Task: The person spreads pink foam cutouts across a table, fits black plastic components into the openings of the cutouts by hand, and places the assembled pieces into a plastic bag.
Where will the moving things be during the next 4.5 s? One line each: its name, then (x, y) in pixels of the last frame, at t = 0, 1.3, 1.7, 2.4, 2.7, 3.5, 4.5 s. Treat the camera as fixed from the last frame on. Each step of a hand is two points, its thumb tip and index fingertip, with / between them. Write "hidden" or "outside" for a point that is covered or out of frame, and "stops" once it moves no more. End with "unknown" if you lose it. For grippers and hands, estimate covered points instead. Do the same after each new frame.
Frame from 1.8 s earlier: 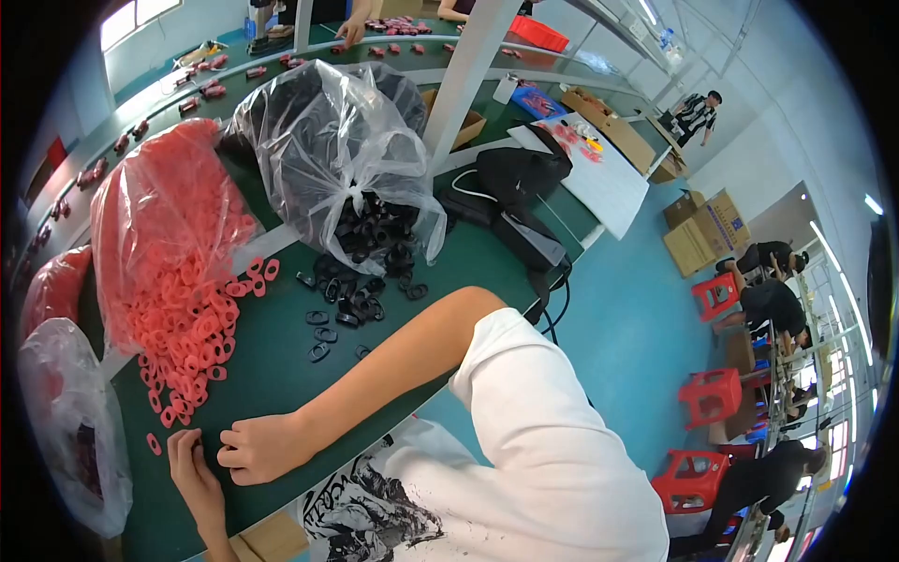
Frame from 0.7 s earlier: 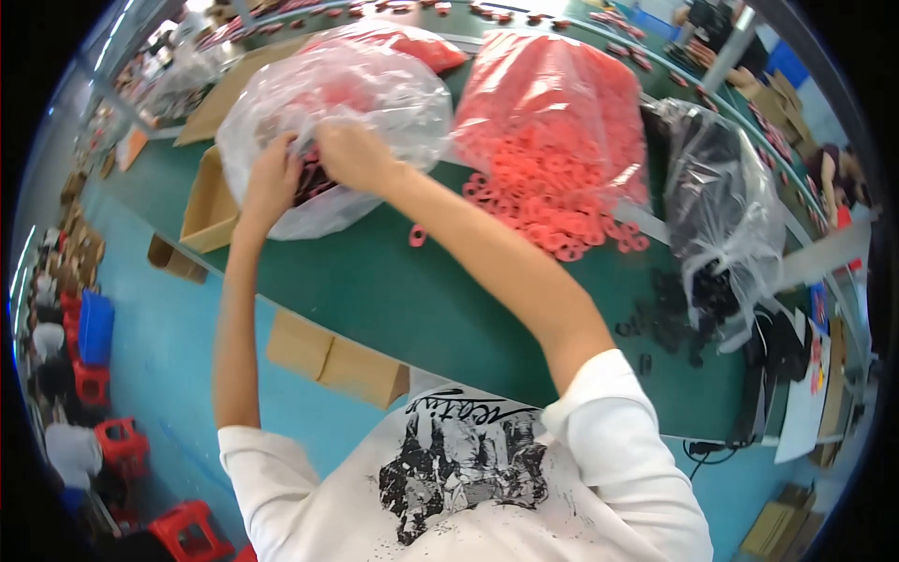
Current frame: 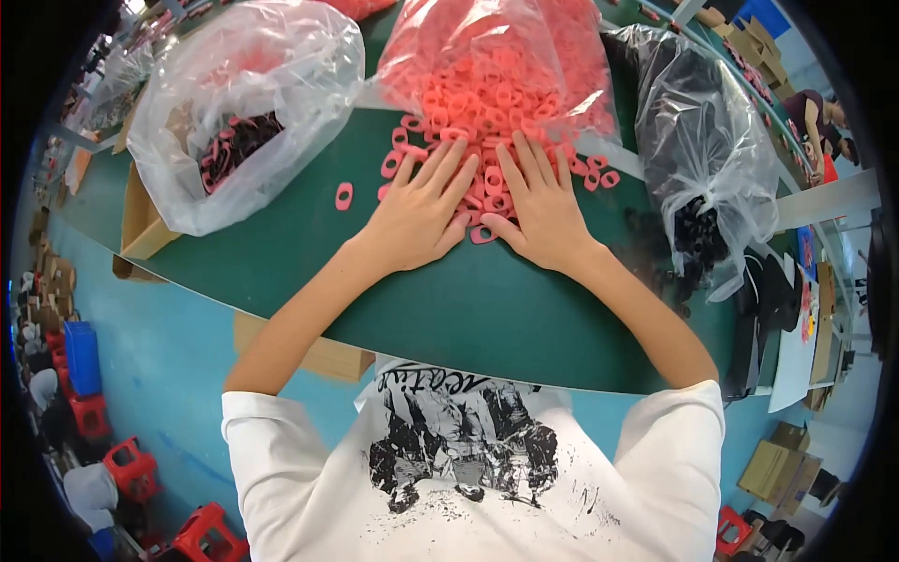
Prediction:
black oval plastic component: hidden (578, 334) (590, 316) (578, 331) (578, 352) (503, 302) (496, 300)
bunch of pink foam cutouts: (435, 176) (478, 208) (444, 237) (437, 264) (422, 248) stops
left hand: (463, 218)/(474, 161) (495, 257)/(521, 196) (451, 297)/(475, 228) (440, 331)/(463, 287) (505, 305)/(525, 281) (429, 320)/(431, 287) (472, 288)/(472, 275)
right hand: (488, 216)/(506, 147) (583, 352)/(582, 327) (575, 330)/(570, 311) (574, 352)/(570, 314) (576, 375)/(565, 335) (515, 321)/(506, 296) (507, 316)/(500, 290)

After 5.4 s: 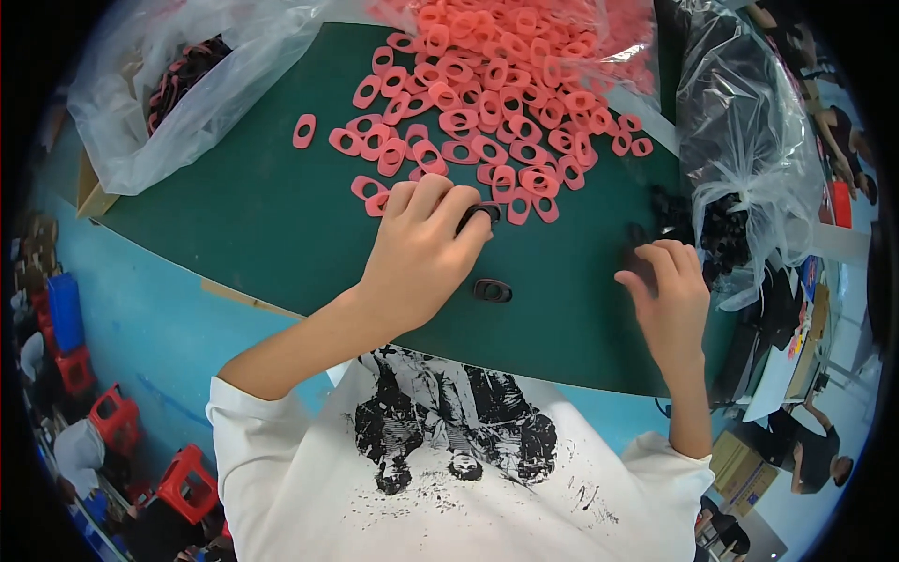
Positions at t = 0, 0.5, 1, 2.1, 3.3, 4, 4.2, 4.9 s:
black oval plastic component: (480, 215) (483, 258) (483, 255) hidden (464, 255) stops
black oval plastic component: hidden (559, 255) (566, 313) (591, 285) (551, 272) stops
pink foam cutout: hidden (549, 208) (556, 271) hidden hidden hidden hidden hidden
pink foam cutout: hidden hidden hidden hidden (539, 202) (540, 190) (560, 222) (549, 221)
pink foam cutout: hidden hidden hidden hidden (379, 205) (379, 205) (379, 204) (337, 268)
left hand: (467, 239)/(474, 221) (460, 283)/(467, 266) (453, 286)/(463, 273) (549, 257)/(583, 235) (472, 513)/(478, 505) (374, 308)/(368, 290) (358, 231)/(359, 201) (304, 268)/(298, 261)
right hand: (618, 281)/(641, 254) (570, 255)/(563, 235) (588, 307)/(574, 297) (563, 275)/(580, 277) (568, 250)/(569, 218) (553, 209)/(558, 196) (567, 223)/(571, 212) (606, 257)/(595, 225)

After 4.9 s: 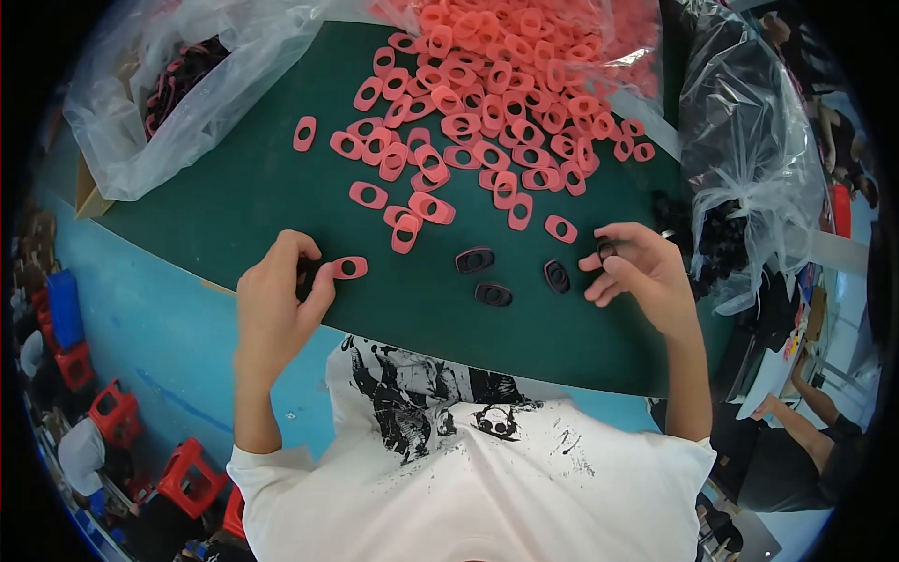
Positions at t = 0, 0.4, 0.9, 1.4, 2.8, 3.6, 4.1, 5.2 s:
black oval plastic component: (475, 260) (475, 260) (475, 260) (475, 260) (475, 260) (475, 260) (475, 236) (426, 229)
black oval plastic component: (607, 251) (606, 242) (614, 248) (623, 255) (563, 226) stops
black oval plastic component: (305, 274) (301, 256) (331, 259) (339, 255) (352, 264) (356, 268) (367, 265) (375, 271)
left hand: (315, 267)/(309, 260) (301, 260)/(303, 238) (331, 271)/(321, 262) (334, 268)/(336, 245) (343, 274)/(348, 247) (351, 283)/(353, 254) (366, 285)/(359, 260) (375, 290)/(367, 265)
right hand: (612, 259)/(601, 228) (606, 245)/(620, 278) (619, 269)/(609, 228) (610, 261)/(615, 234) (674, 220)/(684, 195) (574, 245)/(576, 206) (466, 264)/(465, 213) (429, 256)/(457, 207)

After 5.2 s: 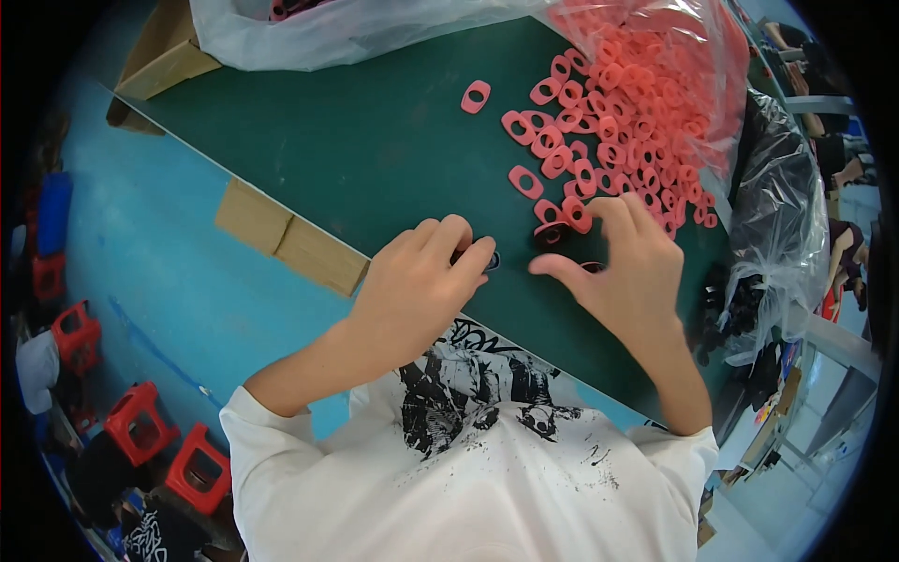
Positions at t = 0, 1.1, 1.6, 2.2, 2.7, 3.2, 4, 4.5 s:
black oval plastic component: (552, 235) (538, 244) (559, 259) (582, 276) stops
black oval plastic component: (485, 260) (483, 246) (483, 256) (523, 245) hidden hidden hidden (479, 252)
black oval plastic component: hidden hidden hidden hidden (679, 295) (666, 251) (661, 262) (656, 267)
left hand: (474, 279)/(482, 251) (477, 264)/(480, 232) (477, 260)/(497, 229) (494, 258)/(508, 249) (552, 249)/(579, 232) (591, 228)/(611, 221) (569, 250)/(584, 244) (633, 368)/(646, 354)
right hand: (543, 260)/(586, 224) (548, 263)/(547, 240) (528, 273)/(536, 249) (689, 351)/(699, 345) (680, 311)/(689, 292) (677, 257)/(677, 241) (670, 264)/(675, 259) (668, 267)/(665, 256)

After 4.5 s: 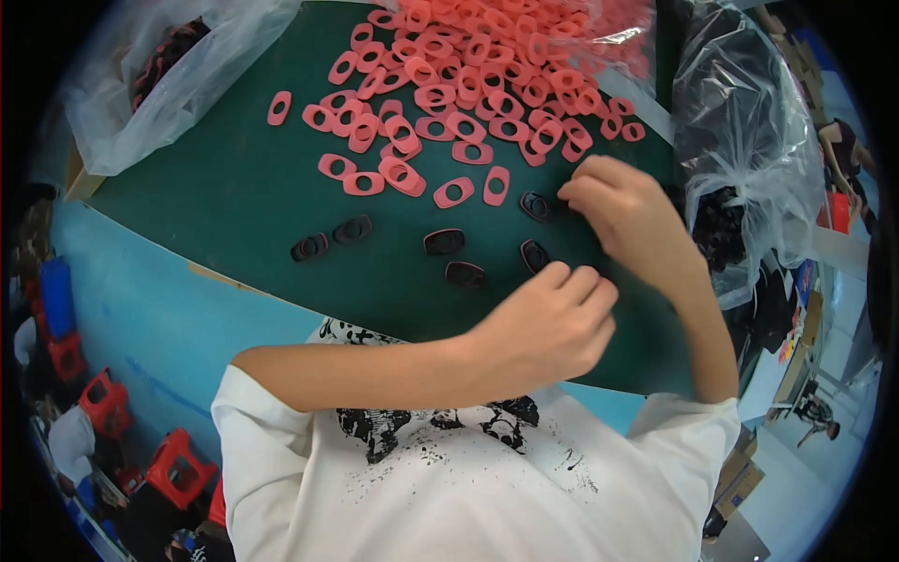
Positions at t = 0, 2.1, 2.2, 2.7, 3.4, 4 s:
black oval plastic component: hidden (581, 210) (516, 160) (478, 151) (484, 151) (489, 150)
black oval plastic component: hidden (467, 188) (469, 185) (478, 174) (466, 182) (456, 188)
left hand: (562, 333)/(574, 314) (451, 216)/(446, 210) (443, 223)/(454, 205) (452, 229)/(464, 196) (433, 182)/(446, 160) (444, 220)/(458, 189)
right hand: (587, 200)/(575, 189) (582, 226)/(582, 188) (526, 187)/(518, 145) (484, 146)/(494, 137) (436, 143)/(443, 123) (680, 245)/(690, 214)

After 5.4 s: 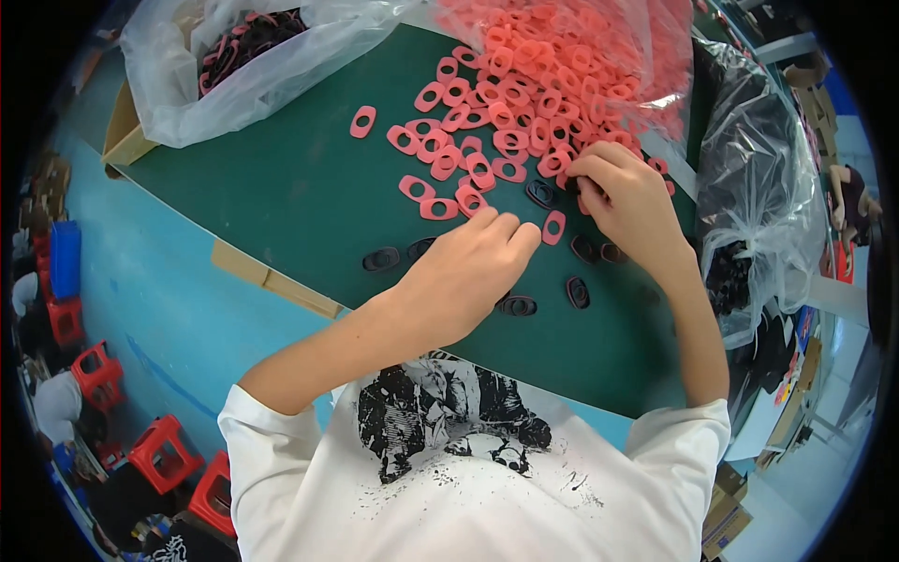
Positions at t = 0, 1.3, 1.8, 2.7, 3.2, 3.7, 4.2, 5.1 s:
black oval plastic component: hidden hidden hidden hidden (559, 210) (570, 212) (573, 207) (577, 215)
black oval plastic component: hidden hidden hidden hidden (665, 317) (636, 323) (628, 315) (636, 296)
left hand: (481, 271)/(505, 257) (499, 260)/(499, 255) (491, 252)/(492, 246) (605, 336)/(619, 324) (540, 230)/(542, 214) (560, 233)/(568, 215) (550, 226)/(557, 217) (573, 210)/(568, 201)
right hand: (587, 180)/(580, 170) (588, 187)/(583, 174) (594, 188)/(586, 184) (685, 282)/(694, 261) (643, 333)/(658, 306) (623, 344)/(639, 306) (617, 330)/(629, 296) (627, 308)/(637, 279)

